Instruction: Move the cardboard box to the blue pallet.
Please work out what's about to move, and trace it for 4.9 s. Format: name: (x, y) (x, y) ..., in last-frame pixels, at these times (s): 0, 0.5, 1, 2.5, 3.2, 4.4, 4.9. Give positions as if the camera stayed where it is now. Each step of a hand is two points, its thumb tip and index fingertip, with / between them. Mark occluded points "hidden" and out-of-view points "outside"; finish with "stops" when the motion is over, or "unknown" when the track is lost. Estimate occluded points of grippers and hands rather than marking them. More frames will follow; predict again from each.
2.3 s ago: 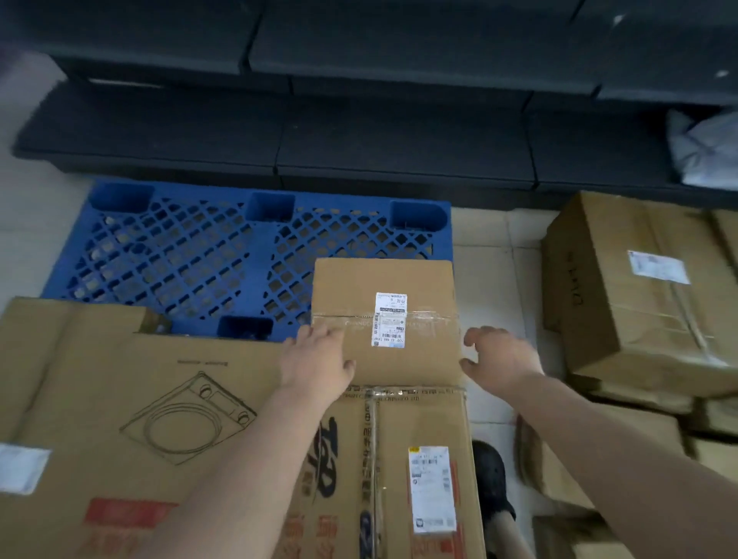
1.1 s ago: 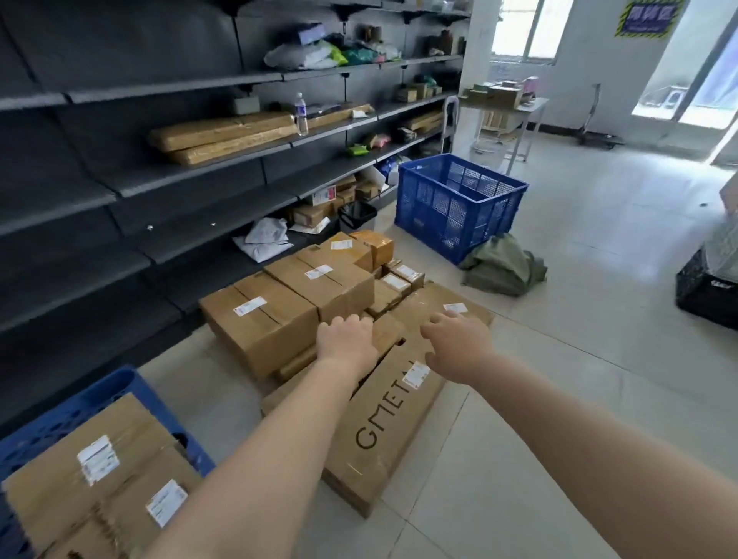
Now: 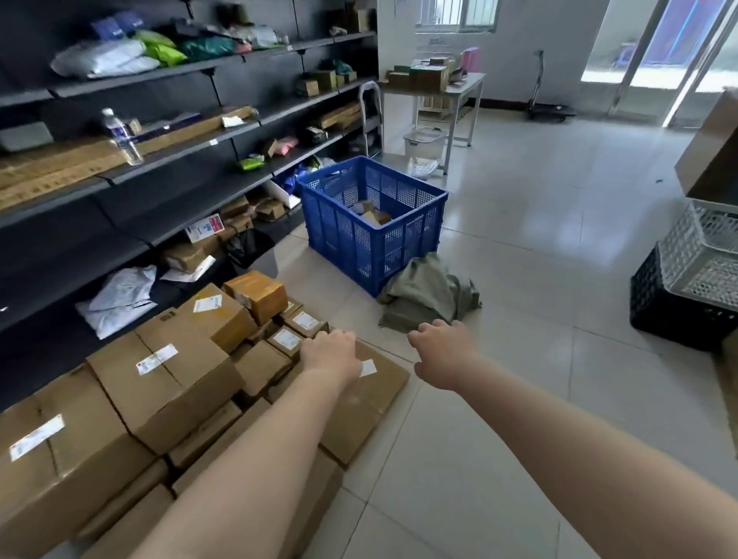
small box with orange tape: (256, 295) (256, 295) (256, 295) (255, 287) (230, 260) (389, 455) hidden
left hand: (355, 354)/(346, 345) (383, 255)/(379, 255) (375, 214)/(368, 214) (262, 277)/(254, 283) (244, 245)/(229, 249) (469, 311)/(508, 343) unknown
right hand: (414, 352)/(409, 334) (424, 249)/(420, 244) (408, 201)/(401, 199) (273, 268)/(275, 269) (250, 237)/(248, 238) (419, 300)/(368, 324) outside

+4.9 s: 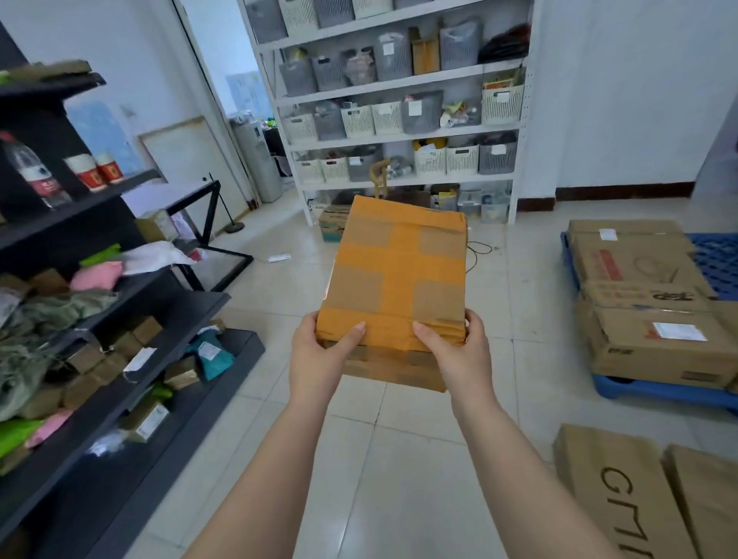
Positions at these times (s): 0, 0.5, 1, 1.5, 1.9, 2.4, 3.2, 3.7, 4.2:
small box with orange tape: (395, 286) (451, 204) (586, 179) (717, 172) outside outside outside outside outside
left hand: (363, 319)/(336, 309) (422, 210)/(407, 205) (555, 172)/(544, 171) (677, 154)/(670, 154) outside outside outside outside outside
right hand: (416, 321)/(453, 301) (449, 214)/(484, 217) (577, 176)/(616, 190) (699, 158)/outside outside outside outside outside outside

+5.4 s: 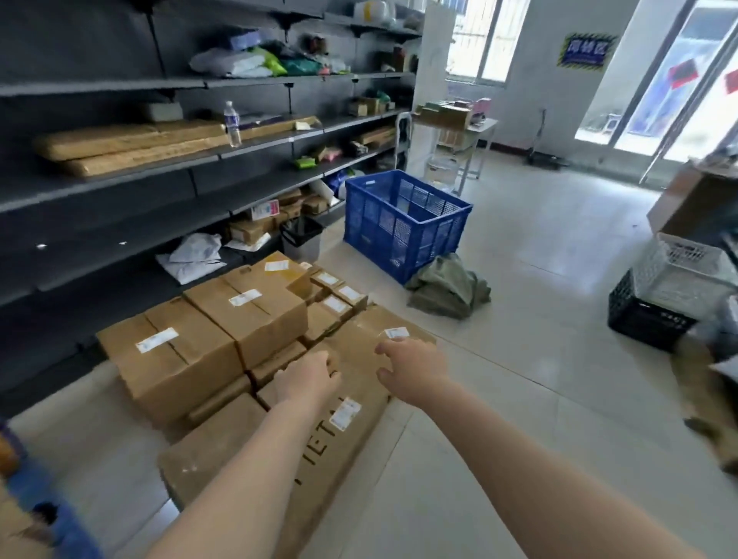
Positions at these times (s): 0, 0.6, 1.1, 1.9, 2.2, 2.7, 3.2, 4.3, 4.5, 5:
small labelled box with yellow tape cross: (280, 274) (280, 274) (280, 274) (280, 274) (280, 274) (280, 274) (280, 274) (280, 274) (284, 272) (324, 223)
left hand: (339, 366)/(329, 353) (457, 264)/(452, 267) (488, 235)/(481, 240) (409, 199)/(408, 203) (382, 197)/(382, 201) (354, 183)/(353, 189) (347, 184)/(340, 189) (299, 273)/(303, 284) (303, 271)/(306, 280) (347, 214)/(355, 223)
right hand: (375, 359)/(370, 341) (498, 266)/(496, 263) (528, 228)/(526, 228) (434, 183)/(431, 184) (400, 186)/(395, 187) (357, 172)/(352, 174) (347, 175)/(333, 173) (282, 261)/(270, 258) (285, 261)/(275, 258) (318, 214)/(302, 218)

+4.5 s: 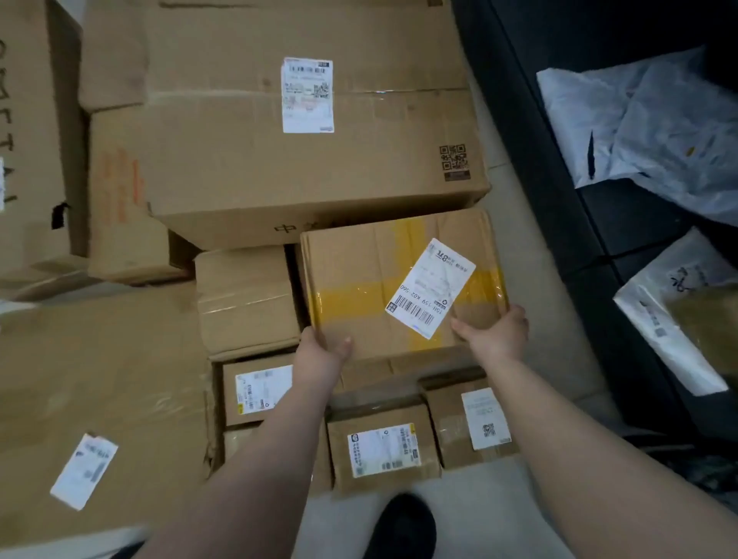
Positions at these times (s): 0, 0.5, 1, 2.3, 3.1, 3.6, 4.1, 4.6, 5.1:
small labelled box with yellow tape cross: (404, 286) outside hidden hidden hidden hidden hidden outside outside
right hand: (450, 318)/(505, 305) outside/(187, 287) unknown

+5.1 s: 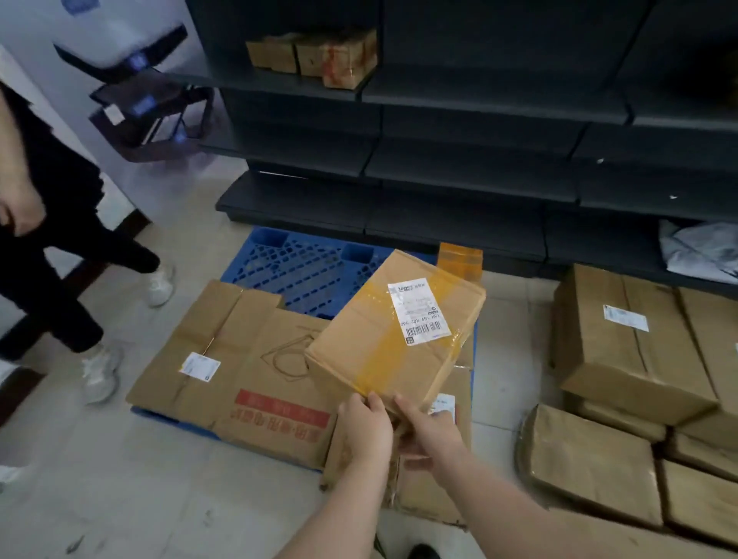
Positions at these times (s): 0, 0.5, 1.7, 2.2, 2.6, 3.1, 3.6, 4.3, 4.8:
small labelled box with yellow tape cross: (397, 334) (407, 249) (412, 251) (418, 254) stops
left hand: (367, 390)/(374, 410) (387, 286)/(388, 301) (406, 260)/(402, 263) (405, 273)/(389, 260) (405, 275)/(388, 262) (409, 264)/(400, 259) (436, 284)/(426, 277) (571, 328)/(556, 315) (696, 372)/(666, 353)
right hand: (389, 397)/(409, 421) (398, 288)/(428, 280) (423, 270)/(420, 261) (425, 274)/(427, 264) (423, 274)/(438, 261) (443, 265)/(446, 256) (490, 282)/(493, 272) (665, 351)/(677, 341) outside

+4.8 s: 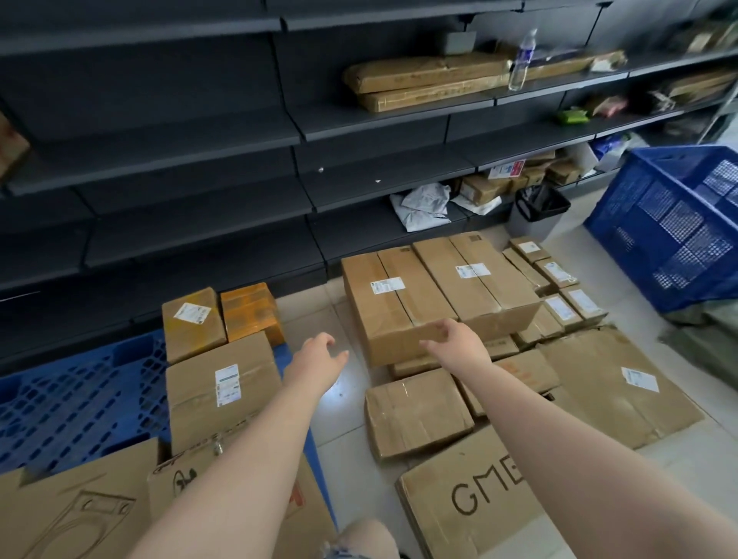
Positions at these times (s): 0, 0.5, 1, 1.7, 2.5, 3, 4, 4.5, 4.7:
large cardboard box with label and QR code: (397, 302) (397, 302) (397, 302) (393, 321) (386, 325) (362, 305) (273, 239) (66, 344) outside
left hand: (344, 346)/(331, 338) (361, 295)/(348, 287) (373, 272)/(362, 271) (374, 317)/(358, 316) (357, 309)/(342, 317) (332, 288)/(315, 298) (141, 328)/(108, 345) outside unknown
right hand: (421, 337)/(437, 321) (439, 300)/(454, 287) (434, 270)/(451, 268) (423, 307)/(440, 307) (409, 302)/(425, 307) (399, 281)/(413, 285) (360, 281)/(395, 269) (35, 435)/(132, 367) outside

